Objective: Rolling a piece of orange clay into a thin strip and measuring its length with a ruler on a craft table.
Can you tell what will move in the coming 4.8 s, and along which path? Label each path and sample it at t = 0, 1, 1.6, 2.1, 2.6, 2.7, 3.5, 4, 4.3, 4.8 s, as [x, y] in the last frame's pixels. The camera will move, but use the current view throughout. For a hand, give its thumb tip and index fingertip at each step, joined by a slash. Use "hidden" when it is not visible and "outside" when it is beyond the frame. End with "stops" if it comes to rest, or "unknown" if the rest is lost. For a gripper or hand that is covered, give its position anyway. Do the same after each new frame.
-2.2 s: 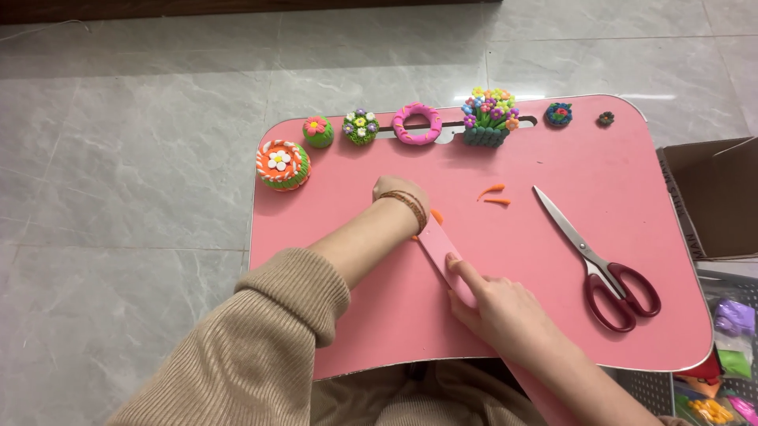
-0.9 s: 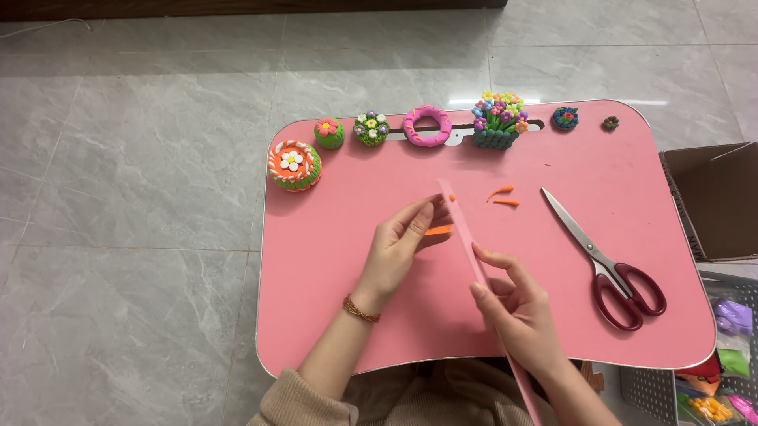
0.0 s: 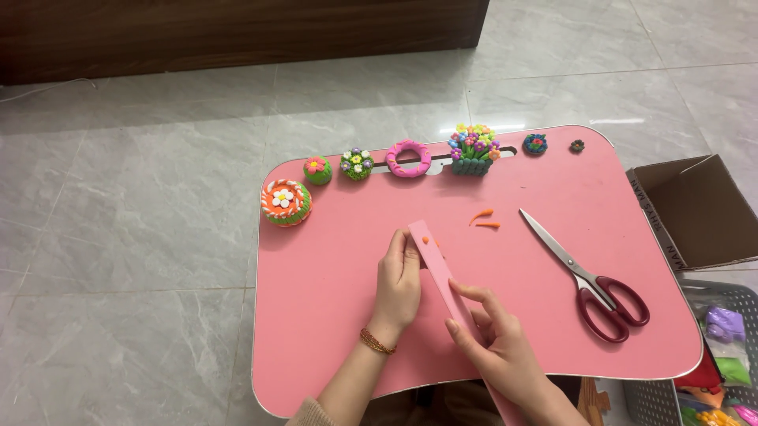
pink plastic ruler: [464, 322] [481, 321] [468, 329] [480, 346] [480, 345] [481, 344] [448, 340] [450, 329] [509, 314] [513, 313]
small orange clay scrap: [426, 239] [445, 230] [434, 240] [475, 265] [481, 269] [483, 271] [498, 241] [494, 246] stops
left hand: [415, 240]/[428, 244] [414, 236]/[432, 235] [425, 254]/[442, 235] [442, 269]/[469, 248] [471, 283]/[483, 246] [473, 285]/[486, 251] [419, 269]/[433, 243] [410, 264]/[409, 229] [415, 243]/[411, 220] [439, 256]/[431, 245]
right hand: [452, 330]/[450, 290] [469, 321]/[467, 279] [456, 326]/[465, 271] [468, 282]/[483, 255] [481, 284]/[486, 270] [483, 283]/[490, 272] [510, 245]/[508, 242] [436, 359]/[437, 298] [497, 310]/[493, 274] [504, 308]/[494, 276]

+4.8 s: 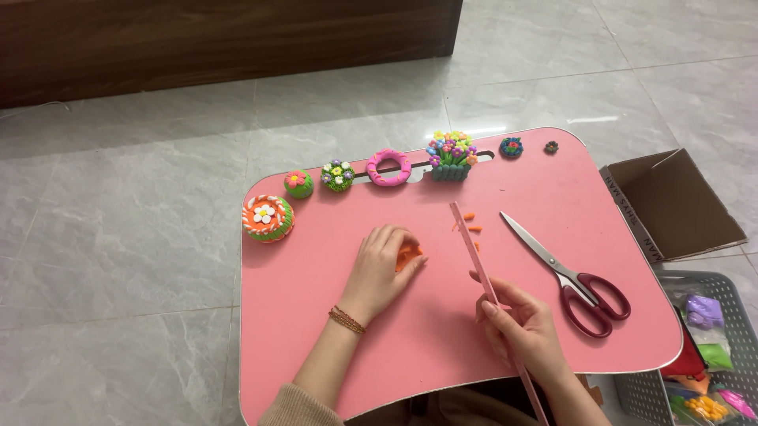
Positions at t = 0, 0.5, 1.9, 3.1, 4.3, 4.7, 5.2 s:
pink plastic ruler: [497, 311] [499, 311] [481, 312] [395, 345] stops
large piece of orange clay: [409, 254] [400, 260] [393, 263] [404, 217] [443, 215] [432, 212] [426, 227]
left hand: [422, 260]/[413, 249] [422, 261]/[409, 261] [403, 268]/[394, 257] [399, 207]/[412, 211] [438, 222]/[440, 208] [446, 235]/[437, 207] [438, 234]/[437, 226]
right hand: [488, 307]/[476, 276] [489, 308]/[478, 275] [472, 316]/[467, 284] [469, 243]/[477, 204] [454, 228]/[462, 216] [450, 226]/[446, 215] [438, 240]/[439, 225]

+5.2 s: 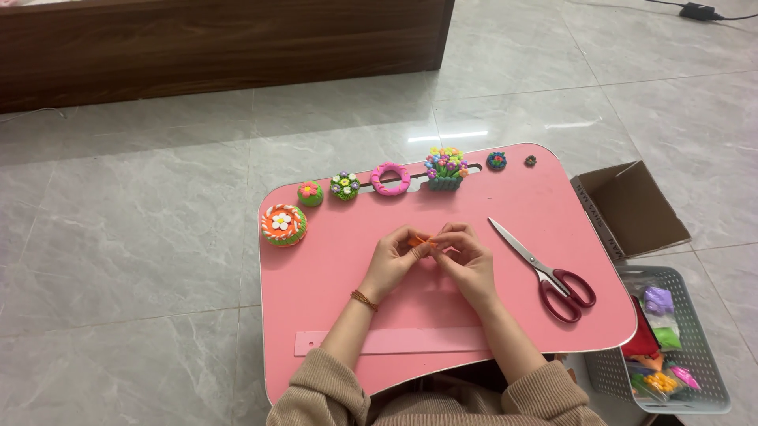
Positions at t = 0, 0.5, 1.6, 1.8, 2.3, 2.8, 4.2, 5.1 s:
large piece of orange clay: [423, 243] [427, 251] [420, 247] [424, 253] [440, 258] [431, 250] [433, 246] [439, 251]
left hand: [431, 244]/[430, 237] [423, 244]/[416, 231] [426, 247]/[432, 260] [426, 248]/[429, 269] [434, 241]/[430, 280] [432, 254]/[440, 254] [438, 251]/[439, 237] [433, 259]/[440, 245]
right hand: [431, 249]/[432, 237] [415, 259]/[413, 231] [422, 255]/[426, 219] [418, 266]/[417, 234] [433, 254]/[423, 254] [431, 254]/[428, 221] [445, 253]/[440, 226] [441, 249]/[433, 245]

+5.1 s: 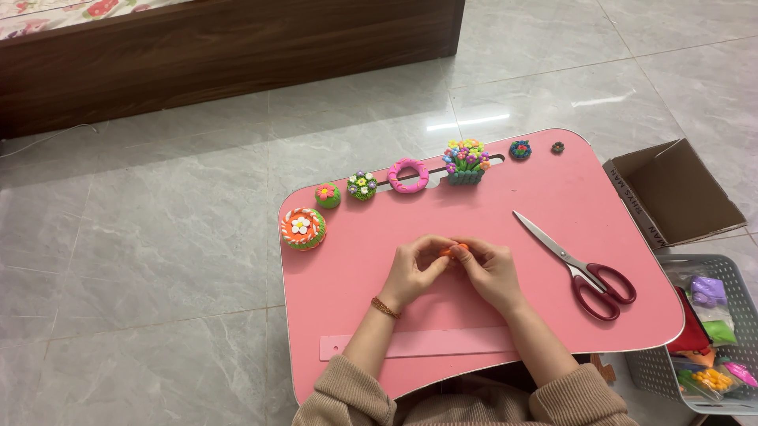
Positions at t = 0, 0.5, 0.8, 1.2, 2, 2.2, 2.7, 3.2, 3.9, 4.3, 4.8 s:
left hand: [448, 258]/[454, 242] [447, 245]/[446, 218] [443, 248]/[444, 221] [450, 248]/[457, 229] [450, 251]/[454, 235] [448, 254]/[452, 244] [447, 248]/[453, 230] [447, 252]/[444, 246] [456, 256]/[454, 247] [450, 254]/[449, 258] [453, 252]/[451, 265]
right hand: [456, 247]/[447, 243] [453, 248]/[446, 225] [445, 259]/[440, 240] [459, 255]/[454, 257] [455, 255]/[457, 231] [447, 257]/[444, 247] [457, 249]/[452, 244] [458, 253]/[455, 257] [456, 246]/[452, 273] [465, 244]/[455, 259] [444, 274]/[438, 238]

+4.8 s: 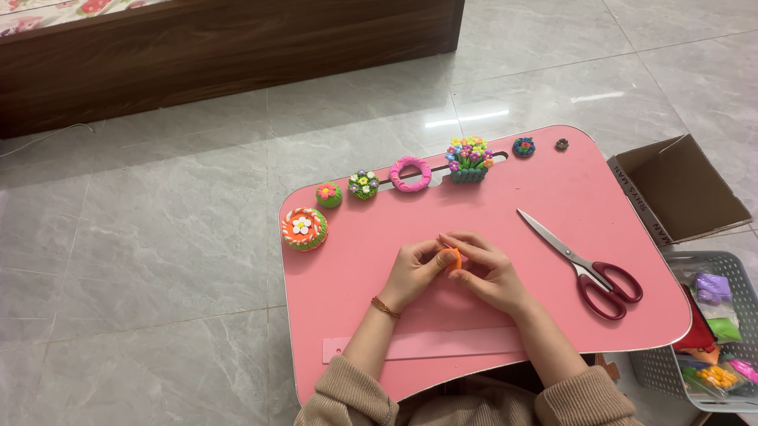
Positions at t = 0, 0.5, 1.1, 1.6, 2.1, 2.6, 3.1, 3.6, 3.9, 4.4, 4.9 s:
large piece of orange clay: [455, 258] [470, 255] [452, 254] [453, 262] [462, 254] [451, 252] [459, 252] [452, 247] [455, 253] [463, 251] [453, 250]
left hand: [456, 250]/[454, 263] [463, 257]/[466, 276] [453, 245]/[460, 244] [455, 257]/[456, 267] [447, 247]/[458, 269] [456, 250]/[461, 262] [441, 238]/[455, 266] [455, 247]/[463, 246] [450, 249]/[454, 267] [453, 243]/[459, 266] [457, 251]/[461, 259]
right hand: [447, 273]/[441, 236] [470, 253]/[458, 252] [456, 261]/[441, 231] [442, 273]/[436, 244] [458, 254]/[445, 251] [454, 259]/[444, 225] [461, 255]/[455, 242] [457, 257]/[449, 220] [450, 265]/[443, 240] [457, 253]/[452, 245] [458, 259]/[448, 227]

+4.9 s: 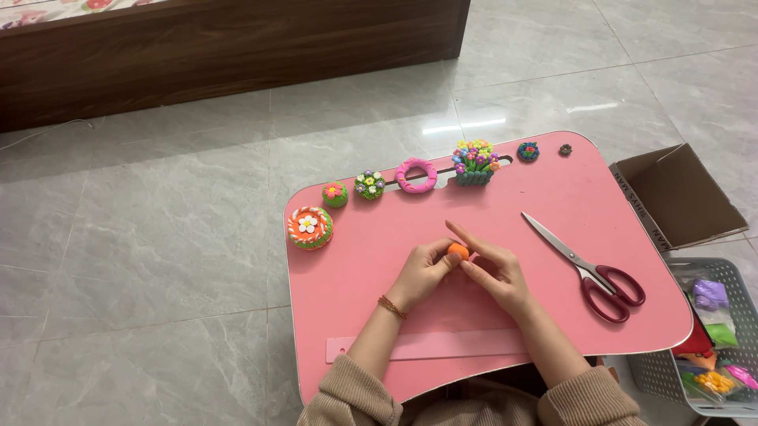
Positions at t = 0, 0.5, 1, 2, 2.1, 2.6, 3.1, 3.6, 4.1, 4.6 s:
large piece of orange clay: [458, 251] [466, 253] [471, 249] [481, 240] [483, 239] [489, 239] [499, 242] [503, 248] [506, 255] [506, 259]
left hand: [462, 252]/[466, 260] [454, 243]/[462, 269] [466, 253]/[467, 256] [450, 239]/[464, 263] [461, 245]/[467, 256] [461, 247]/[463, 241] [461, 247]/[466, 243] stops
right hand: [464, 261]/[454, 229] [459, 257]/[455, 246] [463, 253]/[445, 245] [482, 238]/[476, 225] [481, 240]/[475, 227] [487, 234]/[475, 226] [498, 241]/[486, 232] [517, 232]/[509, 227] [507, 231]/[499, 212] [519, 230]/[480, 228]

